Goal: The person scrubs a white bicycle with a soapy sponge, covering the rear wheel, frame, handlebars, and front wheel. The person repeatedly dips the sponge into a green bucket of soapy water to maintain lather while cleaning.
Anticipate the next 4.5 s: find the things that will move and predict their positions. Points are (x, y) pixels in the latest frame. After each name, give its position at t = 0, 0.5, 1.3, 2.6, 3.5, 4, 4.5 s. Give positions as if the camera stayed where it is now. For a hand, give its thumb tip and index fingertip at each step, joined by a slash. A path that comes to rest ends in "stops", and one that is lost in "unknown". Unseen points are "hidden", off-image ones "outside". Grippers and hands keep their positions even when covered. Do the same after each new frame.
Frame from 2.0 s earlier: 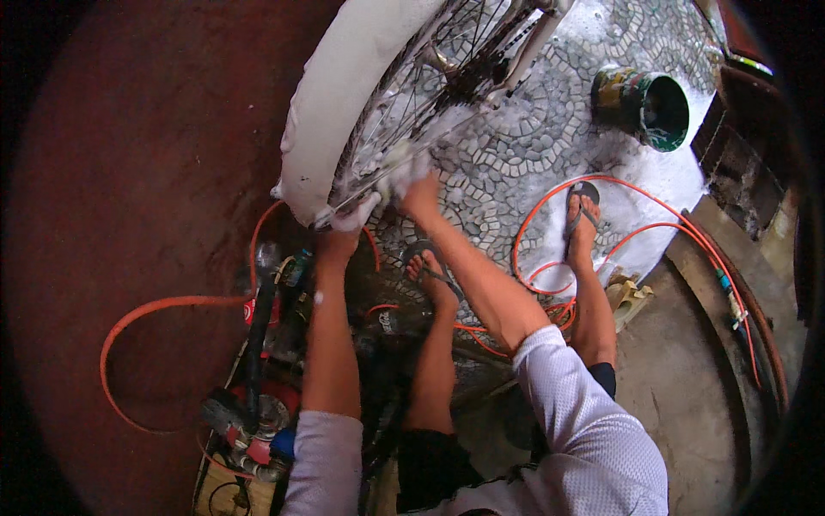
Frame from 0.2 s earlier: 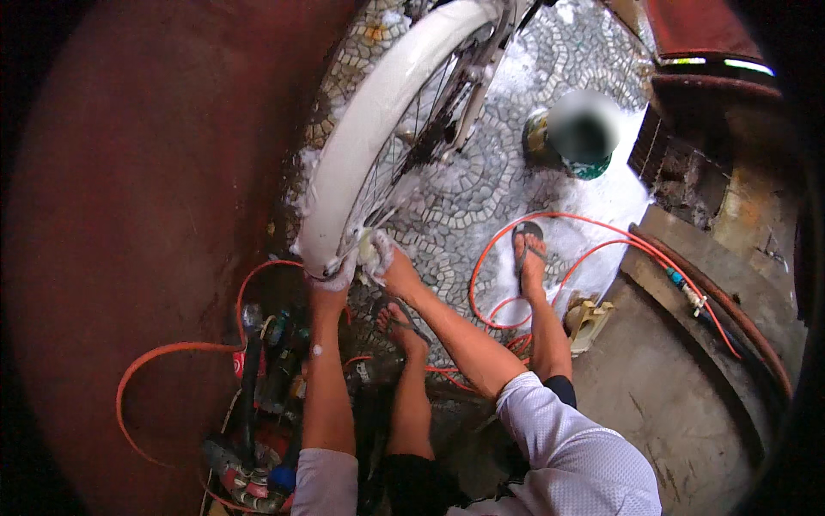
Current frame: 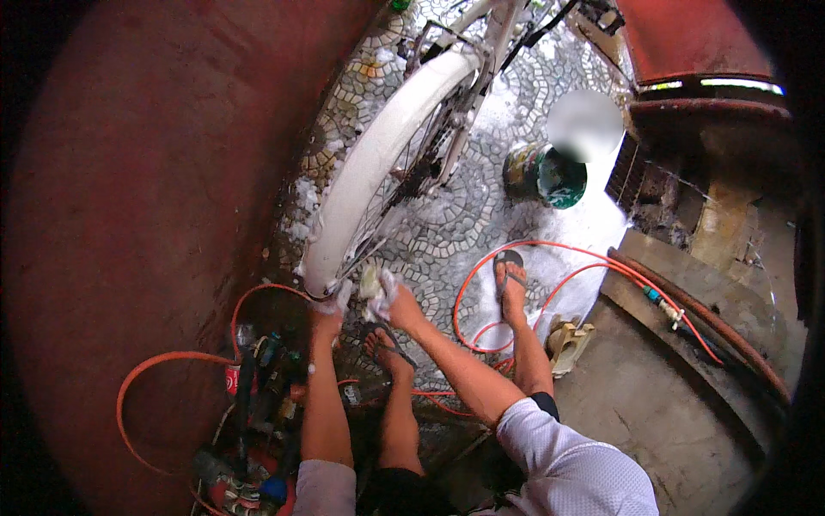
yellow soapy sponge: (371, 280) (301, 271) hidden (349, 254) (390, 258) (372, 246) (375, 238)
white folding bicycle: (425, 129) (410, 159) (381, 172) (473, 99) (484, 111) (470, 103) (470, 104)
left hand: (350, 291)/(337, 277) (301, 277)/(305, 259) (288, 251)/(287, 244) (346, 277)/(342, 263) (380, 289)/(371, 274) (362, 254)/(365, 247) (376, 245)/(379, 241)
right hand: (370, 303)/(375, 277) (374, 305)/(380, 272) (370, 235)/(373, 219) (406, 247)/(401, 233) (436, 260)/(431, 248) (435, 251)/(430, 240) (447, 251)/(443, 240)

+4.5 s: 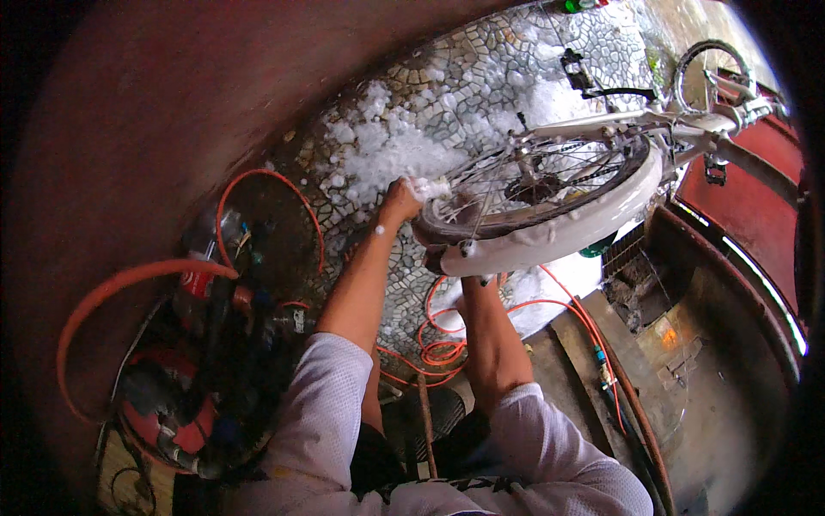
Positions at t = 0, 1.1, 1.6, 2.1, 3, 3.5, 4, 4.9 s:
yellow soapy sponge: (434, 188) (450, 219) (441, 217) (455, 213) (454, 203) (519, 182) (512, 170) (529, 275)
white folding bicycle: (606, 157) (626, 171) (618, 169) (625, 174) (620, 171) (620, 178) (616, 170) (578, 175)
left hand: (432, 196)/(434, 193) (437, 222)/(436, 215) (436, 219)/(430, 214) (448, 218)/(441, 215) (455, 201)/(450, 198) (499, 176)/(496, 173) (497, 165)/(496, 158) (504, 314)/(505, 302)
right hand: (496, 242)/(495, 229) (504, 256)/(504, 244) (511, 258)/(511, 246) (509, 263)/(511, 251) (501, 257)/(505, 244) (478, 258)/(487, 247) (491, 252)/(502, 241) (528, 297)/(538, 275)

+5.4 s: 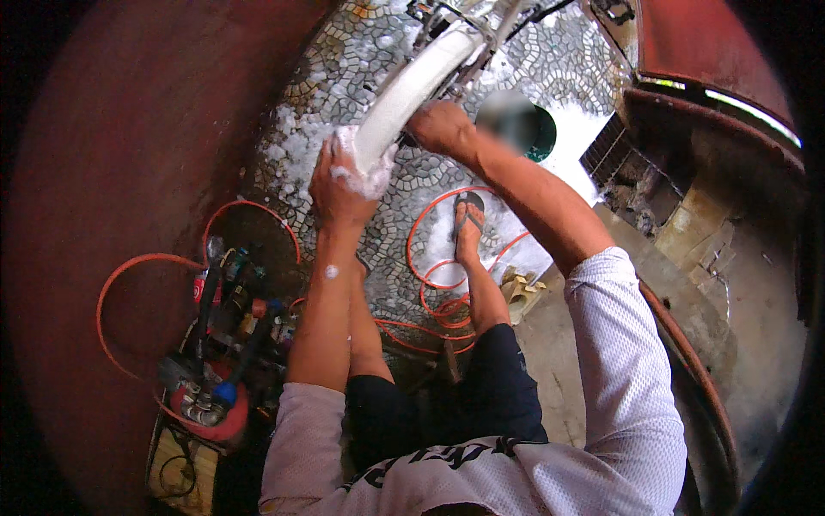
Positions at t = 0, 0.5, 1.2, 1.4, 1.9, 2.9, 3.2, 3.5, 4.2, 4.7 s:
yellow soapy sponge: hidden hidden hidden hidden hidden (531, 141) (502, 145) (500, 141) (488, 51) (498, 69)
white folding bicycle: (432, 71) (493, 44) (510, 27) (528, 26) (525, 31) (471, 19) (472, 13) (478, 18) (480, 3) outside
left hand: (390, 151)/(356, 135) (406, 158)/(372, 135) (411, 170)/(377, 146) (417, 171)/(382, 143) (409, 165)/(373, 143) (416, 95)/(384, 68) (420, 96)/(398, 69) (423, 96)/(403, 69) (421, 97)/(386, 74) (403, 102)/(377, 73)
right hand: (418, 129)/(416, 126) (417, 132)/(403, 122) (417, 130)/(407, 130) (417, 125)/(407, 124) (420, 142)/(407, 130) (527, 148)/(526, 133) (513, 144)/(512, 146) (507, 142)/(508, 139) (496, 78)/(501, 58) (487, 74)/(504, 57)

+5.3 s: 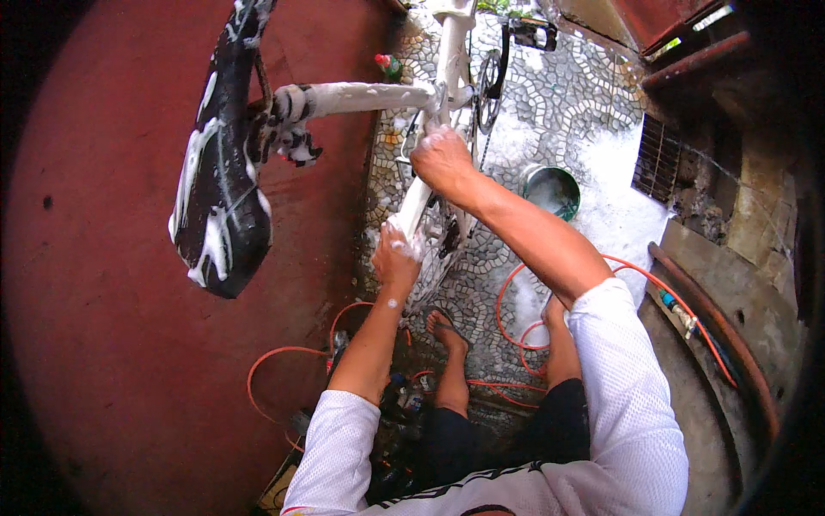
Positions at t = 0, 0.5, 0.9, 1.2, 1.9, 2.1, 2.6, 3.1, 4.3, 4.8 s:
yellow soapy sponge: (432, 134) (449, 151) (397, 209) (393, 215) (537, 226) (545, 208) (552, 175) (558, 134) hidden (506, 3)
white folding bicycle: (441, 110) (458, 102) (450, 107) (440, 112) (498, 112) (489, 106) (489, 85) (435, 78) (436, 80) (437, 86)
left hand: (415, 232)/(393, 225) (409, 230)/(388, 226) (411, 238)/(392, 225) (415, 258)/(400, 237) (247, 50)/(214, 5) (240, 55)/(230, 33) (223, 51)/(196, 34) (279, 70)/(247, 13) (271, 119)/(234, 54) (259, 124)/(234, 79)
right hand: (427, 163)/(430, 159) (441, 161)/(431, 141) (404, 216)/(399, 202) (405, 232)/(402, 220) (531, 237)/(532, 217) (544, 217)/(544, 204) (533, 207)/(535, 205) (568, 140)/(565, 125) (459, 89)/(455, 91) outside

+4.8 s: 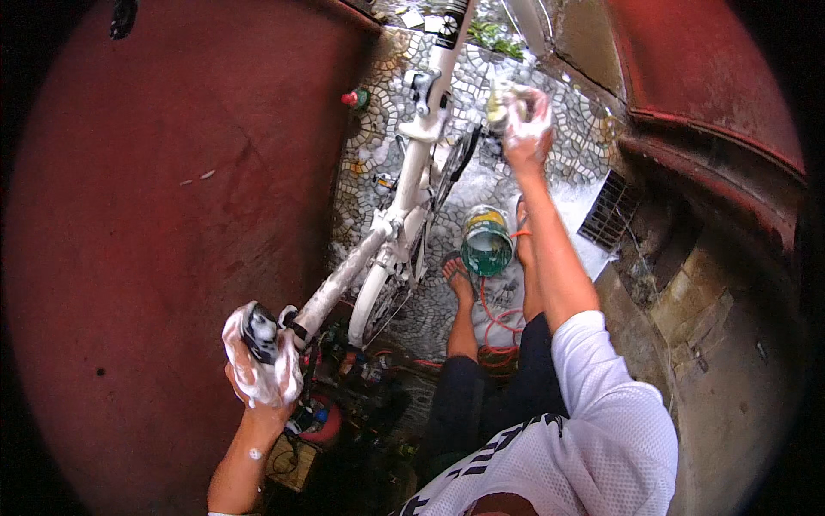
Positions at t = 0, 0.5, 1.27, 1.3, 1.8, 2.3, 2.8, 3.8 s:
yellow soapy sponge: (500, 107) (449, 162) (460, 134) (469, 126) outside outside (528, 0) (603, 92)
white folding bicycle: (406, 206) (416, 210) (424, 181) (430, 171) (413, 145) (405, 141) (406, 144) (430, 156)
left hand: (276, 329)/(248, 307) (270, 315)/(239, 291) (296, 318)/(259, 296) (324, 312)/(289, 291) (448, 59)/(419, 47) (446, 61)/(406, 55) (449, 68)/(411, 56) (467, 70)/(435, 74)
right hand: (501, 100)/(508, 90) (434, 172)/(441, 156) (465, 133)/(477, 121) (478, 127)/(490, 116) outside outside (533, 4)/outside (591, 103)/(597, 93)

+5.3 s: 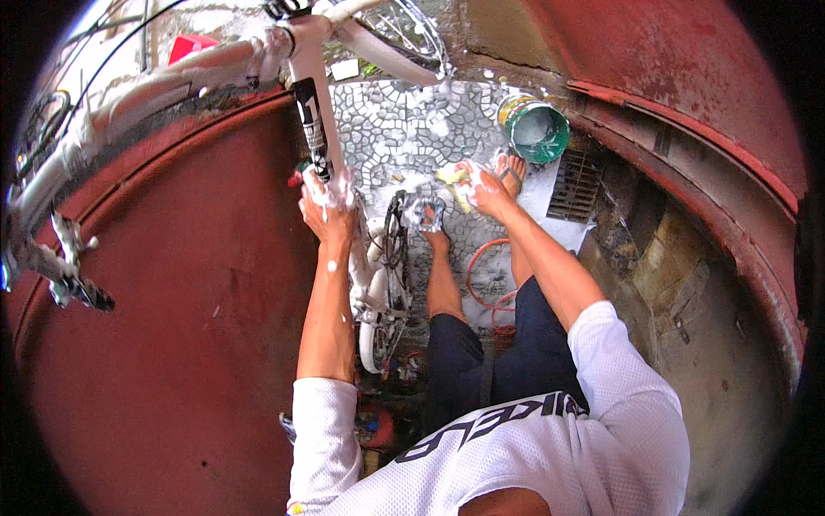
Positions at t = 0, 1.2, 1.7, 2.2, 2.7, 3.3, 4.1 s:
yellow soapy sponge: (454, 178) (527, 140) (517, 153) (501, 173) stops
blue scrub brush: hidden hidden hidden (570, 156) (425, 226) (421, 178) (429, 179)
white folding bicycle: (355, 245) (324, 239) (338, 246) (361, 238) (361, 241) (369, 228) (381, 217)
left hand: (345, 178)/(313, 172) (424, 205)/(413, 194) (406, 210)/(413, 193) (398, 211)/(418, 191) (402, 209)/(429, 185) (408, 205)/(424, 183) (413, 201)/(425, 185)
right hand: (454, 190)/(448, 177) (526, 126)/(529, 115) (524, 146)/(534, 140) (564, 142)/(565, 144) (443, 214)/(450, 194) (419, 190)/(430, 175) (412, 189)/(424, 171)

